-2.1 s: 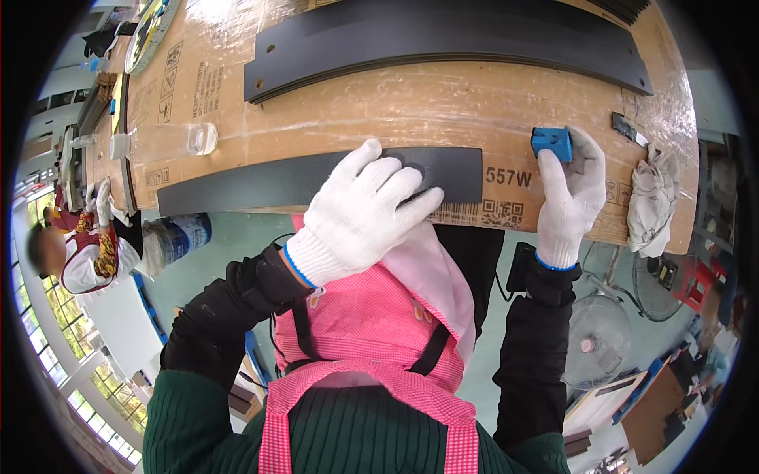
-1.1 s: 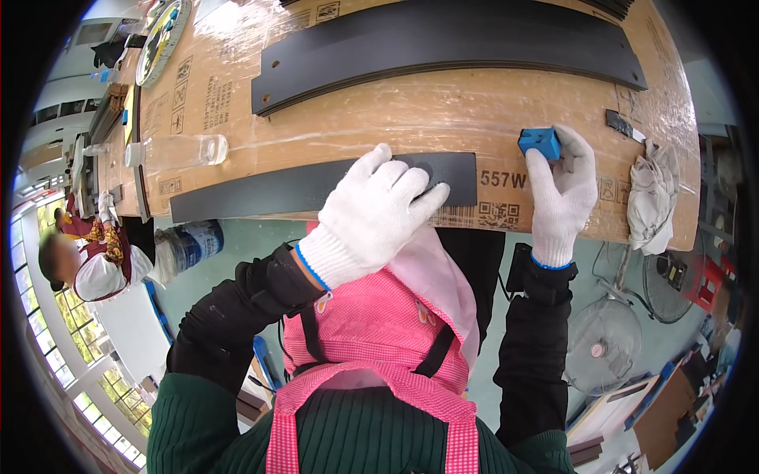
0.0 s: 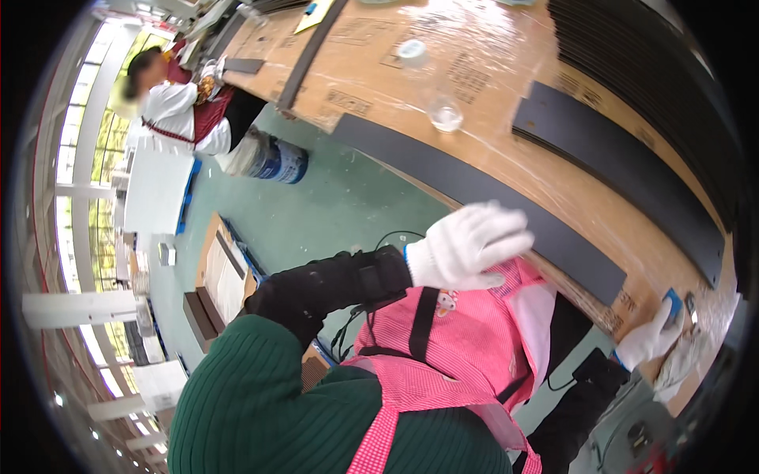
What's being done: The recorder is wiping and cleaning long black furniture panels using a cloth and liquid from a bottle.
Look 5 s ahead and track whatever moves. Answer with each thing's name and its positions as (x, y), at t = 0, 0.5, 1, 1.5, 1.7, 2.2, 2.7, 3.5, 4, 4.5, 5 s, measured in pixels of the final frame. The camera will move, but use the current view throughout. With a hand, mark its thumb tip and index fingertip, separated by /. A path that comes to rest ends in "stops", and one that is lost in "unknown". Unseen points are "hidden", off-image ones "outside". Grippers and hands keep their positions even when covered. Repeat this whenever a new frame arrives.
long black panel: (492, 192) (481, 200) (509, 191) (506, 191) (505, 187) (495, 216) (580, 192) (634, 215) (613, 195) (622, 198) (613, 199)
small blue block: (672, 303) (684, 318) (676, 355) (679, 344) (682, 351) (678, 347) (683, 349) (503, 205) (487, 149) (507, 142) (507, 143)
left hand: (495, 277)/(518, 236) (473, 228)/(489, 180) (492, 206)/(504, 163) (562, 297)/(595, 251) (563, 287)/(584, 231) (469, 233)/(480, 180) (626, 239)/(630, 219) (645, 276)/(649, 266) (665, 292)/(670, 282) (669, 291)/(675, 279) (669, 290)/(675, 278)
right hand: (670, 300)/(675, 299) (681, 321)/(685, 319) (668, 343)/(679, 345) (676, 341)/(691, 341) (679, 341)/(686, 336) (680, 334)/(691, 331) (684, 354)/(692, 339) (497, 251)/(507, 181) (500, 186)/(477, 108) (513, 183)/(490, 102) (517, 184)/(506, 104)

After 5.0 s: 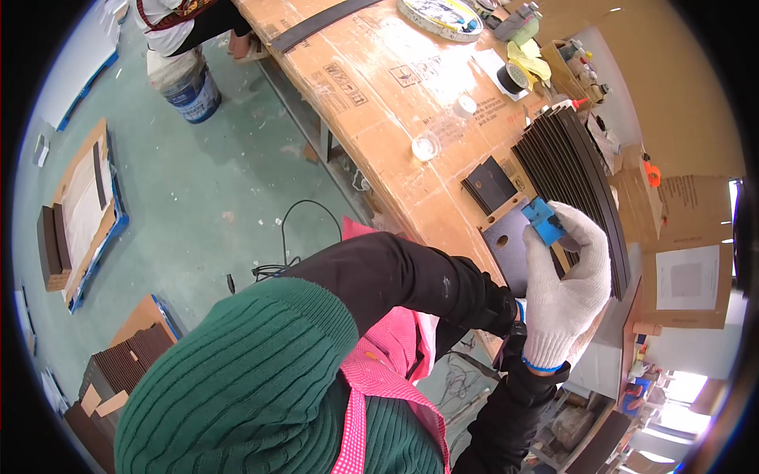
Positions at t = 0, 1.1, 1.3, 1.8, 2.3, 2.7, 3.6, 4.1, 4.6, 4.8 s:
long black panel: (514, 255) (512, 255) (525, 262) (518, 254) (508, 255) (510, 246) (551, 264) (547, 241) (557, 239) (556, 241)
small blue block: (543, 220) (545, 225) (562, 239) (550, 204) (555, 276) (570, 361) (540, 358) (541, 356) (543, 351) (543, 342)
long black panel: (487, 187) (487, 187) (487, 187) (487, 187) (487, 187) (487, 187) (487, 187) (487, 187) (487, 187) (550, 278)
left hand: (541, 317)/(546, 312) (543, 318)/(549, 312) (543, 319)/(549, 314) (541, 319)/(547, 313) (532, 309)/(539, 303) (518, 289)/(523, 282) (540, 267)/(545, 248) (534, 243)/(544, 221) (543, 239)/(549, 220) (510, 266)/(522, 240)
right hand: (533, 236)/(558, 211) (533, 241)/(556, 216) (546, 250)/(571, 227) (544, 218)/(569, 191) (528, 288)/(560, 265) (549, 361)/(562, 351) (513, 367)/(520, 352) (514, 366)/(519, 351) (518, 361)/(521, 346) (523, 347)/(522, 335)

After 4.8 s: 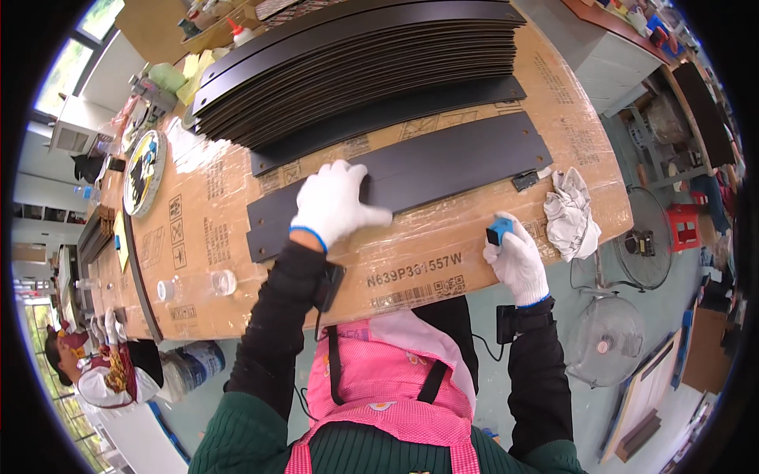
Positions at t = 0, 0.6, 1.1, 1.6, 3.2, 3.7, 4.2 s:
small blue block: (499, 230) (447, 212) (442, 207) stops
long black panel: (403, 175) (372, 188) (383, 289) (392, 289) (401, 285) (397, 289) hidden
white cloth: (570, 214) (570, 214) (594, 242) (465, 261) (542, 245) (546, 250) (544, 255)
left hand: (380, 212)/(357, 175) (349, 226)/(320, 186) (350, 314)/(333, 277) (345, 318)/(335, 281) (349, 318)/(338, 280) (352, 318)/(341, 281) unknown
right hand: (507, 232)/(495, 215) (442, 210)/(455, 196) (585, 220)/(593, 216) (452, 246)/(460, 239) (529, 229)/(536, 220) (537, 218)/(544, 215) (533, 221)/(538, 218)

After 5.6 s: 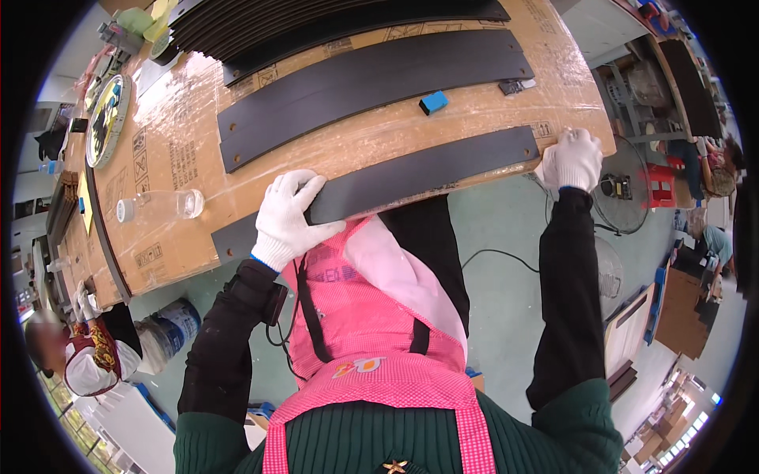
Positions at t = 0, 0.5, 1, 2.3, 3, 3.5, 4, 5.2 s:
long black panel: (382, 184) (382, 183) (437, 166) (372, 188) (349, 195) (333, 198) (325, 201) (372, 191)
white cloth: (551, 166) (571, 150) (382, 169) (307, 230) (403, 180) (356, 188) (342, 186) (303, 222)
left hand: (335, 223)/(322, 180) (334, 224)/(319, 181) (363, 216)/(351, 169) (254, 253)/(233, 219) (254, 255)/(238, 212) (256, 253)/(241, 211) (258, 252)/(242, 209) (251, 251)/(236, 213)
right hand: (556, 144)/(564, 135) (566, 137)/(568, 139) (358, 182)/(367, 164) (285, 243)/(283, 233) (388, 182)/(377, 164) (354, 194)/(345, 175) (338, 191)/(334, 177) (248, 246)/(243, 231)

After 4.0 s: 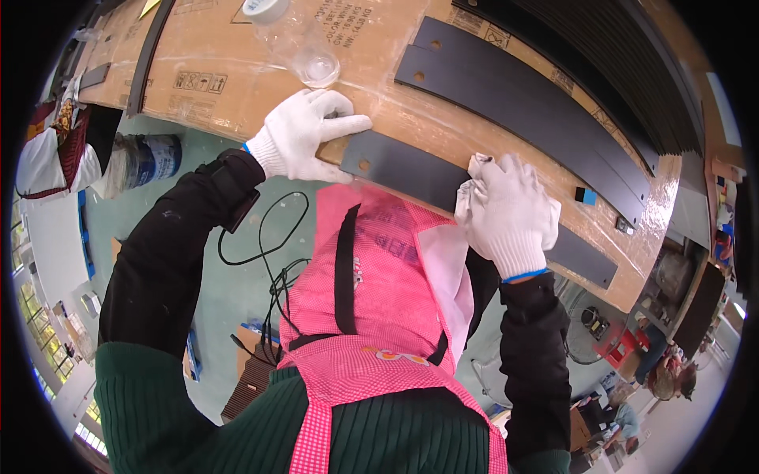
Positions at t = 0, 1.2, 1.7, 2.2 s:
long black panel: (457, 190) (485, 207) (495, 219) (512, 223)
white cloth: (484, 192) (403, 180) (606, 278) (605, 276)
left hand: (339, 173)/(367, 121) (329, 164)/(350, 118) (312, 166)/(341, 113) (326, 183)/(358, 143)
right hand: (478, 193)/(482, 177) (332, 159)/(336, 138) (622, 269)/(625, 269) (614, 269)/(616, 270)

